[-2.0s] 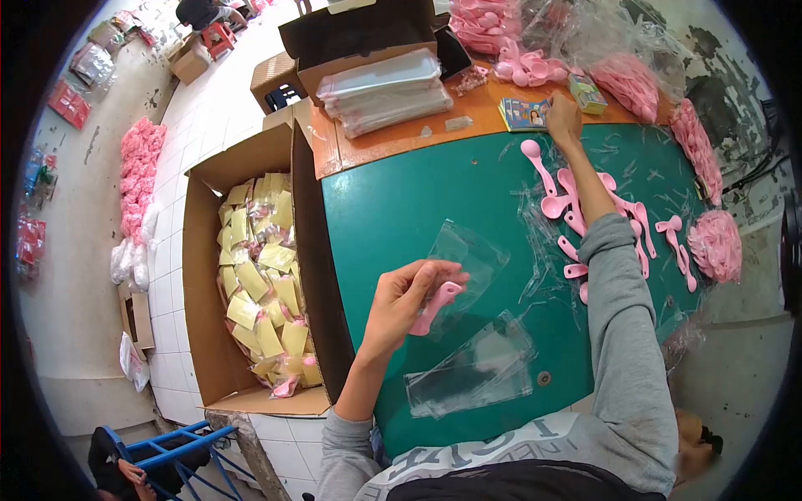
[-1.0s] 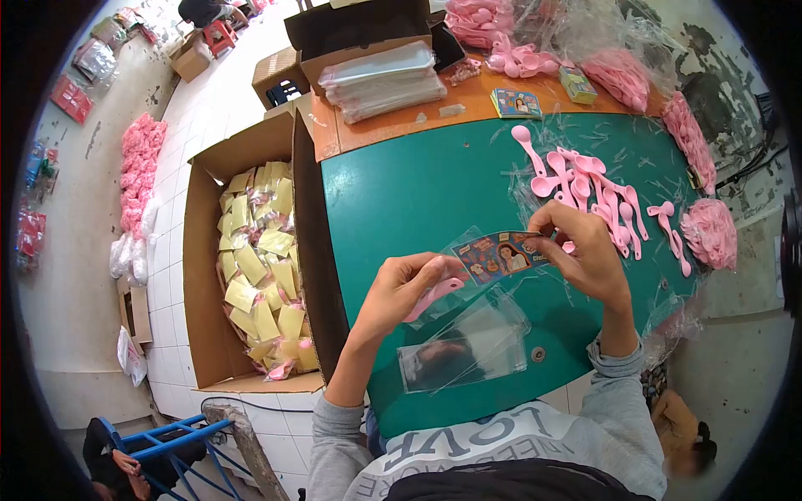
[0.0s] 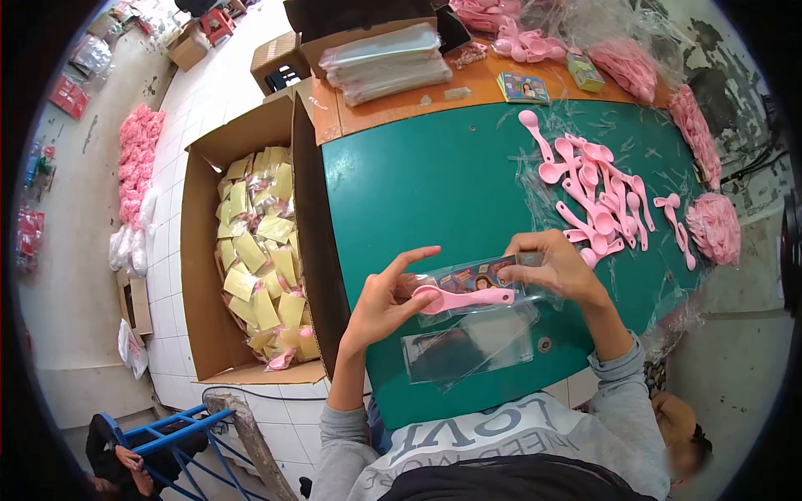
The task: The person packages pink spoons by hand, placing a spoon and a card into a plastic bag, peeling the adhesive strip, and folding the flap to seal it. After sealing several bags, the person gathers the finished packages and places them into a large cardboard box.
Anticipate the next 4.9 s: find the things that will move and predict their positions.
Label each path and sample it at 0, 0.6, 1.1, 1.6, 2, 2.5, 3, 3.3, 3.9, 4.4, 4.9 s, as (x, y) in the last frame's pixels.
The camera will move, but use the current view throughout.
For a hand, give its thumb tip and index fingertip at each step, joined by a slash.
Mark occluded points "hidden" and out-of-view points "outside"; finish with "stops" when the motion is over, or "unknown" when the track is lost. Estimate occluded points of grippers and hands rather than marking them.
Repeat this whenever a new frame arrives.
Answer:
clear plastic bag: (476, 289) (451, 243) (447, 241) (446, 245) (448, 251) (460, 266) (452, 255) stops
pink plastic spoon: (464, 298) hidden hidden hidden (464, 267) (477, 284) stops
picture card with yellow back: (474, 276) (447, 220) (444, 223) (445, 231) (443, 230) (455, 245) (451, 250) stops
left hand: (435, 295)/(431, 250) (433, 284)/(417, 248) (432, 288)/(423, 254) (436, 280)/(419, 241) (432, 282)/(445, 275) (443, 303)/(447, 293) (447, 303)/(441, 296) (450, 298)/(444, 292) (444, 292)/(429, 279) (443, 298)/(429, 259) (441, 298)/(434, 266)
right hand: (500, 279)/(512, 270) (470, 288)/(464, 253) (452, 303)/(456, 294) (464, 322)/(463, 310) (627, 160)/(624, 151) (489, 294)/(488, 281) (487, 288)/(490, 283) (483, 277)/(488, 278) (481, 277)/(485, 265) (482, 278)/(474, 252) (484, 277)/(475, 256)

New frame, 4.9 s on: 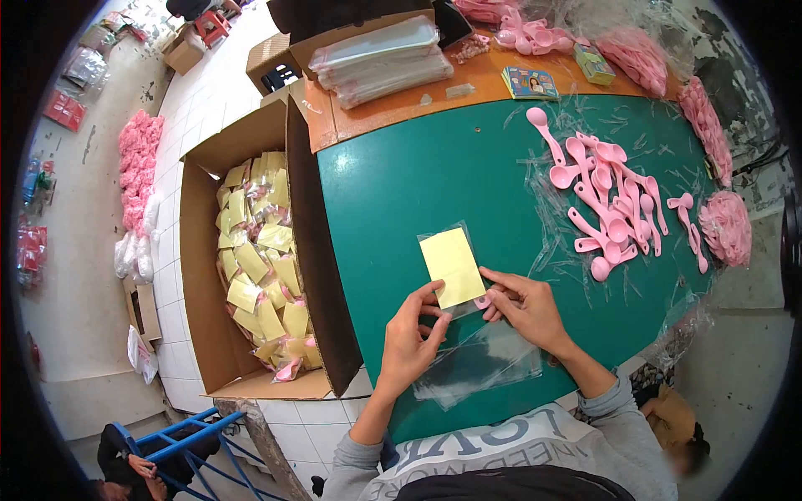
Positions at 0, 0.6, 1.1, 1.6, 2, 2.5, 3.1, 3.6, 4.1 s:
clear plastic bag: (452, 271) (438, 248) (407, 143) stops
pink plastic spoon: (482, 302) (463, 283) (420, 169) stops
picture card with yellow back: (452, 267) (434, 240) (405, 137) stops
clear plastic bag: hidden hidden (506, 330) (502, 319) (481, 328) (470, 324) (492, 333) (462, 330) (450, 347)
pink plastic spoon: (545, 132) (545, 132) (545, 132) (556, 119) (548, 243) (537, 292) (517, 317) (452, 351) (444, 367)
left hand: (447, 316)/(439, 283) (424, 288)/(422, 245) (492, 320)/(490, 293) (484, 319)/(488, 304) (472, 306)/(466, 298) (469, 312)/(455, 279) (488, 331)/(496, 316) (455, 301)/(480, 298) (427, 342)/(456, 344)
right hand: (492, 294)/(482, 270) (507, 286)/(498, 278) (542, 227)/(536, 220) (565, 138)/(571, 132) (583, 228)/(581, 228) (575, 268)/(572, 269) (528, 296)/(550, 274) (513, 369)/(482, 322) (544, 72)/(556, 75)

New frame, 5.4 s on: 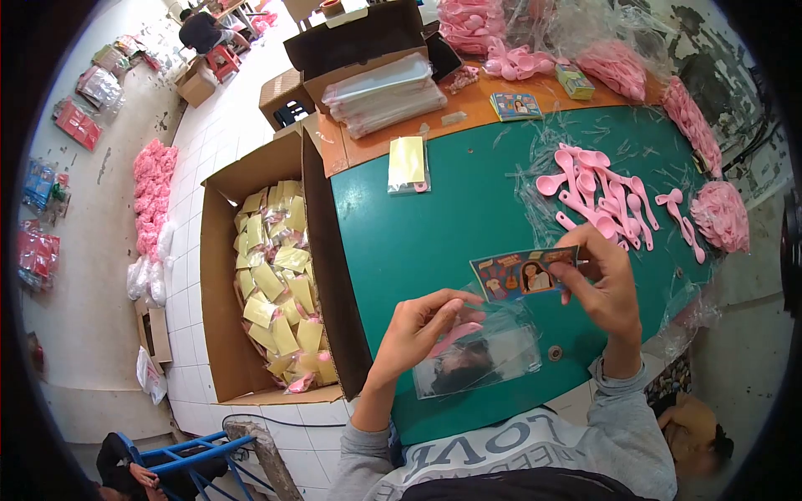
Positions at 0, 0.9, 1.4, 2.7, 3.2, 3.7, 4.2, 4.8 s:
clear plastic bag: (466, 326) (487, 366) (482, 361) (464, 358) (471, 355) (468, 340) (462, 291) (464, 285)
pink plastic spoon: (454, 336) (483, 358) (461, 367) (449, 355) (455, 359) (458, 345) (474, 308) (475, 307)
picture card with yellow back: (524, 273) (505, 335) (495, 361) (447, 351) (455, 355) (456, 337) (455, 274) (457, 274)
left hand: (461, 298)/(476, 300) (494, 358)/(493, 301) (438, 373)/(428, 330) (413, 344)/(423, 332) (430, 356)/(427, 333) (431, 341)/(416, 312) (432, 349)/(423, 317) (406, 345)/(404, 320)
right hand: (551, 275)/(555, 260) (493, 363)/(504, 345) (502, 364)/(519, 355) (493, 372)/(484, 352) (497, 346)/(488, 335) (498, 338)/(497, 326) (466, 360)/(461, 338) (448, 349)/(452, 341)

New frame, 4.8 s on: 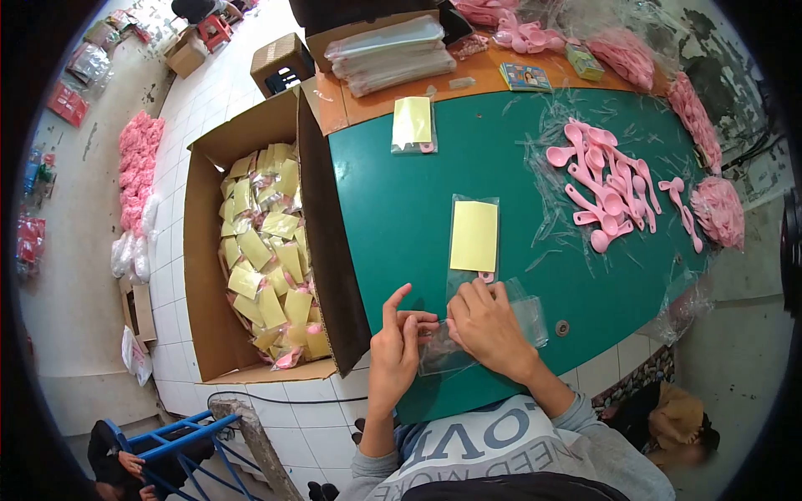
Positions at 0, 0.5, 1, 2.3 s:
clear plastic bag: (474, 250) (455, 274) (456, 292) (458, 288)
pink plastic spoon: (485, 276) (470, 300) (474, 311) (484, 319)
picture card with yellow back: (474, 235) (455, 259) (454, 270) (457, 285)
left hand: (411, 315)/(408, 287) (437, 310)/(430, 274) (445, 326)/(457, 308) (450, 340)/(449, 332)
right hand: (455, 320)/(459, 312) (471, 359)/(475, 351) (657, 154)/(651, 143) (499, 326)/(502, 320)

